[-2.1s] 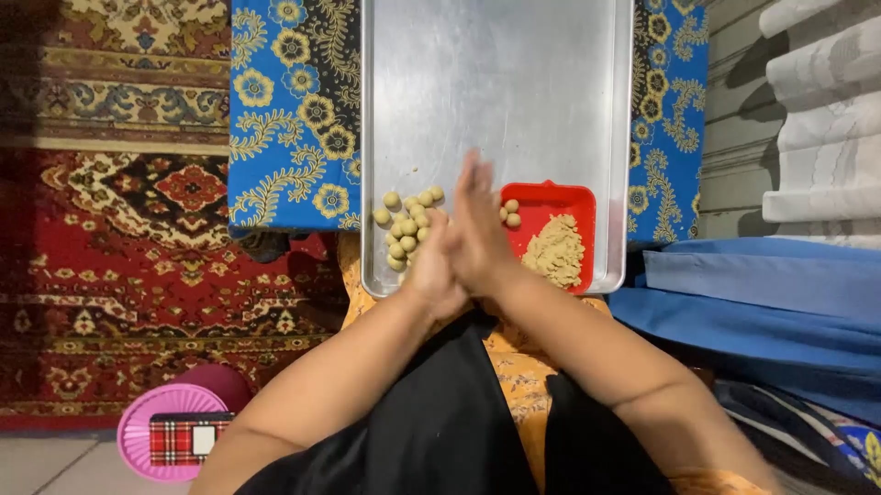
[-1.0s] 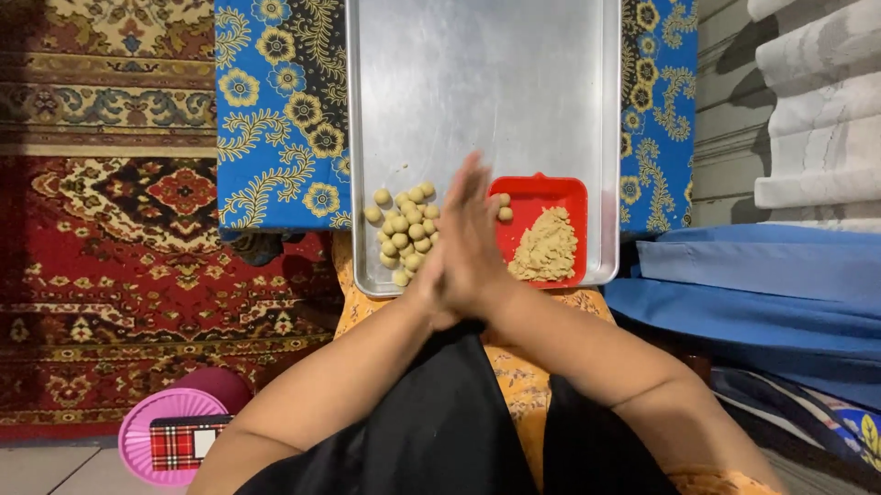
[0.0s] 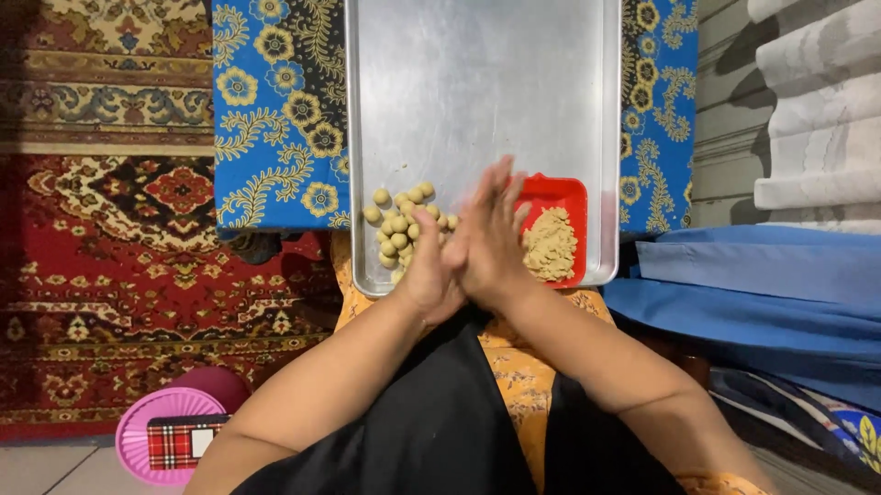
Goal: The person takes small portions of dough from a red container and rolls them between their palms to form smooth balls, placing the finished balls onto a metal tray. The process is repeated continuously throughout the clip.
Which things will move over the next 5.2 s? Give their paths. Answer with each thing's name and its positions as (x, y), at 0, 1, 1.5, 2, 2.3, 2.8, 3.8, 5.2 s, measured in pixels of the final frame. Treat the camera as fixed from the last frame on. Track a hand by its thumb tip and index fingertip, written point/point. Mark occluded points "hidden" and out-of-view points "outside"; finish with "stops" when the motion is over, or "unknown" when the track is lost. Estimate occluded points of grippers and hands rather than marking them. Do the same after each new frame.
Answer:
left hand: (406, 198)/(502, 187) (399, 193)/(476, 197) (419, 193)/(477, 198) (413, 193)/(477, 197) (412, 193)/(476, 195) (412, 193)/(475, 192) (435, 200)/(477, 196) (408, 197)/(497, 180)
right hand: (444, 261)/(491, 168) (526, 245)/(531, 229) (519, 243)/(524, 239) (521, 240)/(525, 238) (518, 250)/(531, 245) (512, 240)/(515, 233) (522, 250)/(520, 238) (432, 236)/(482, 168)

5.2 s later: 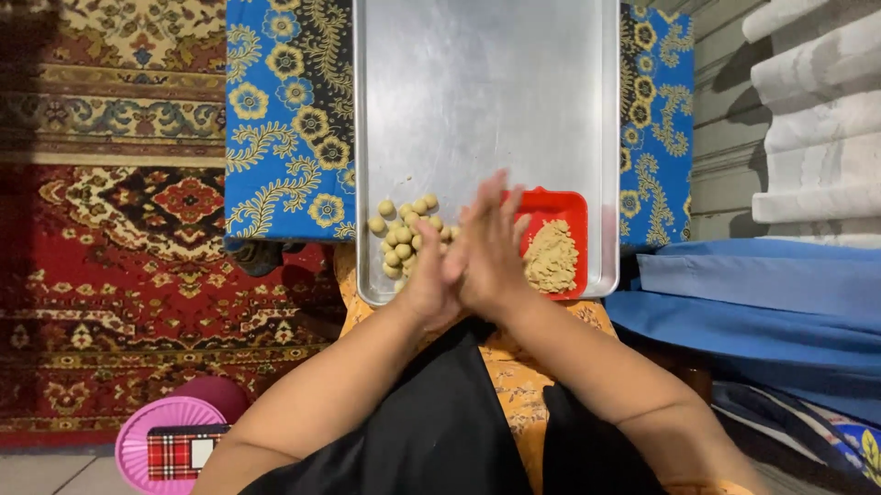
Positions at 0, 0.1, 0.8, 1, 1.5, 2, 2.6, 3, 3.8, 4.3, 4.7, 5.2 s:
left hand: (412, 207)/(499, 192) (417, 254)/(484, 225) (422, 213)/(499, 212) (410, 206)/(497, 212) (402, 213)/(494, 215) (424, 208)/(511, 215) (410, 187)/(494, 194) (410, 204)/(493, 211) (397, 208)/(498, 215) (424, 212)/(500, 223) stops
right hand: (435, 245)/(484, 179) (429, 253)/(481, 178) (456, 261)/(496, 173) (409, 332)/(422, 230) (463, 256)/(489, 167) (434, 249)/(470, 186) (436, 297)/(468, 207) (439, 290)/(480, 196) (451, 249)/(488, 175) (443, 252)/(491, 173) (453, 261)/(498, 176) (440, 277)/(466, 198)

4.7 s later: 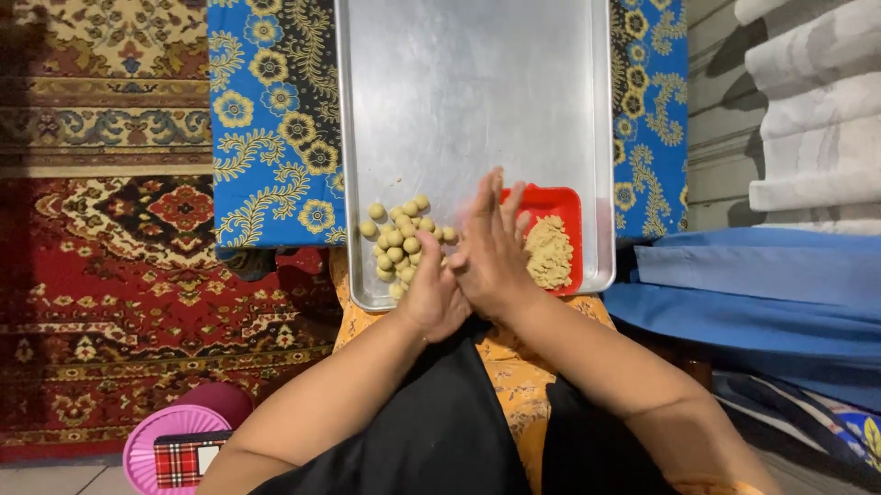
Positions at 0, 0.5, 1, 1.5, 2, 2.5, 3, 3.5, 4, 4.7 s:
small dough ball: hidden hidden hidden hidden hidden hidden hidden hidden (513, 220) (493, 209)
left hand: (416, 226)/(496, 231) (415, 224)/(492, 227) (408, 224)/(488, 232) (391, 215)/(477, 206) (408, 225)/(480, 220) (416, 225)/(501, 231) (401, 205)/(489, 216) (395, 225)/(461, 229) (446, 230)/(470, 242) (456, 234)/(474, 250)
right hand: (445, 267)/(489, 179) (432, 283)/(456, 202) (419, 322)/(437, 217) (424, 299)/(436, 226) (445, 260)/(489, 185) (422, 272)/(477, 183) (418, 305)/(437, 205) (460, 294)/(444, 277) (514, 232)/(515, 206) (533, 286)/(540, 259)

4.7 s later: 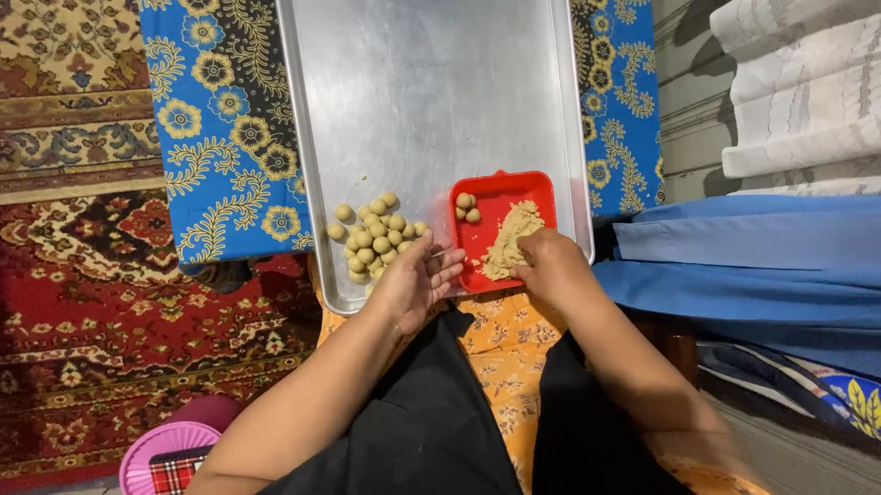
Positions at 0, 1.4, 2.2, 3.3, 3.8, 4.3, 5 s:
small dough ball: hidden (485, 250) (492, 236) (471, 240) (475, 245) (478, 250) (482, 247)
right hand: (513, 274)/(518, 246) (490, 269)/(491, 237) (491, 246)/(485, 230) (473, 265)/(471, 234) (473, 253)/(471, 253) (485, 259)/(474, 237) (480, 258)/(473, 237)

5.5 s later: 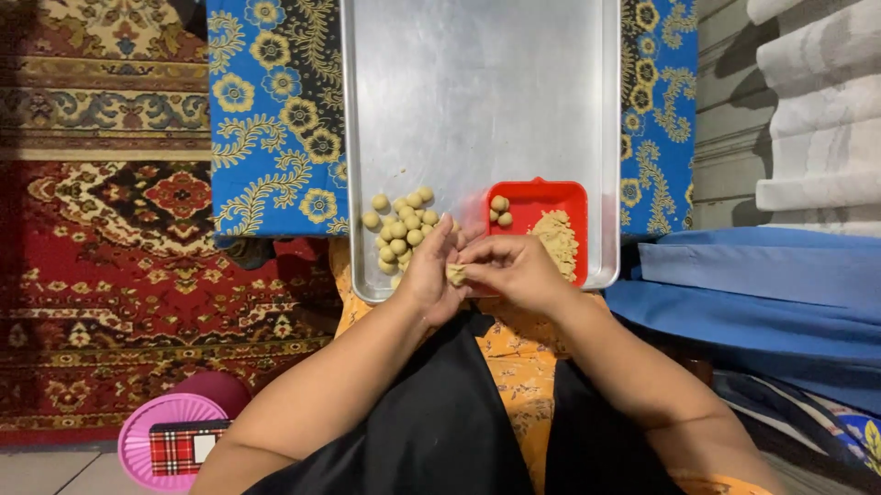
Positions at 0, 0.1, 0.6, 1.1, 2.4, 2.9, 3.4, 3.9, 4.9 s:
left hand: (447, 219)/(482, 228) (436, 216)/(480, 223) (451, 217)/(489, 219) (408, 200)/(487, 216) (434, 206)/(475, 202) (443, 214)/(481, 206) (398, 193)/(488, 179) (417, 207)/(503, 210) (400, 174)/(494, 197)
right hand: (458, 272)/(458, 255) (449, 271)/(449, 259) (466, 256)/(465, 240) (526, 258)/(533, 248) (424, 228)/(457, 159) (408, 351)/(421, 226) (426, 286)/(466, 185) (431, 284)/(473, 169) (447, 267)/(492, 187)

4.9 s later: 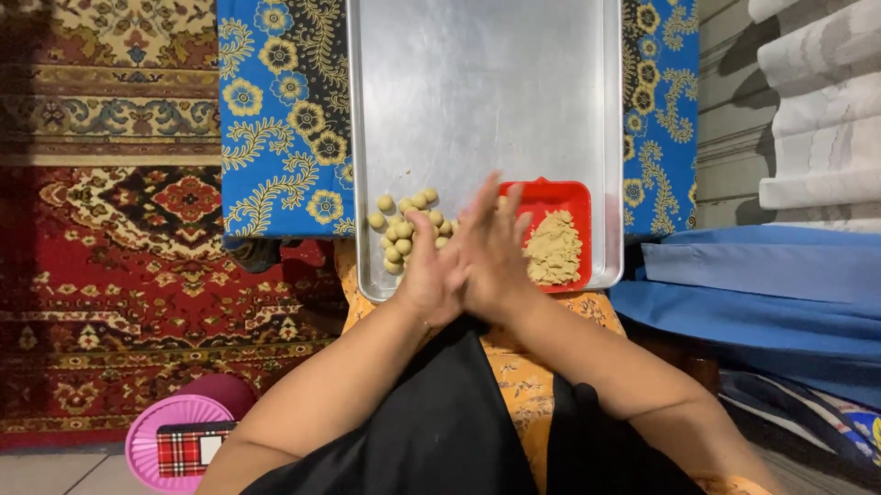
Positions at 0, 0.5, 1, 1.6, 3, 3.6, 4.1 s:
left hand: (401, 172)/(494, 196) (401, 200)/(497, 213) (407, 203)/(492, 216) (400, 199)/(472, 199) (408, 200)/(474, 198) (434, 207)/(482, 203) (437, 207)/(488, 206)
right hand: (449, 264)/(492, 185) (430, 263)/(455, 182) (452, 246)/(447, 198) (498, 269)/(497, 258) (517, 249)/(518, 234) (445, 266)/(447, 261) (456, 263)/(453, 257)

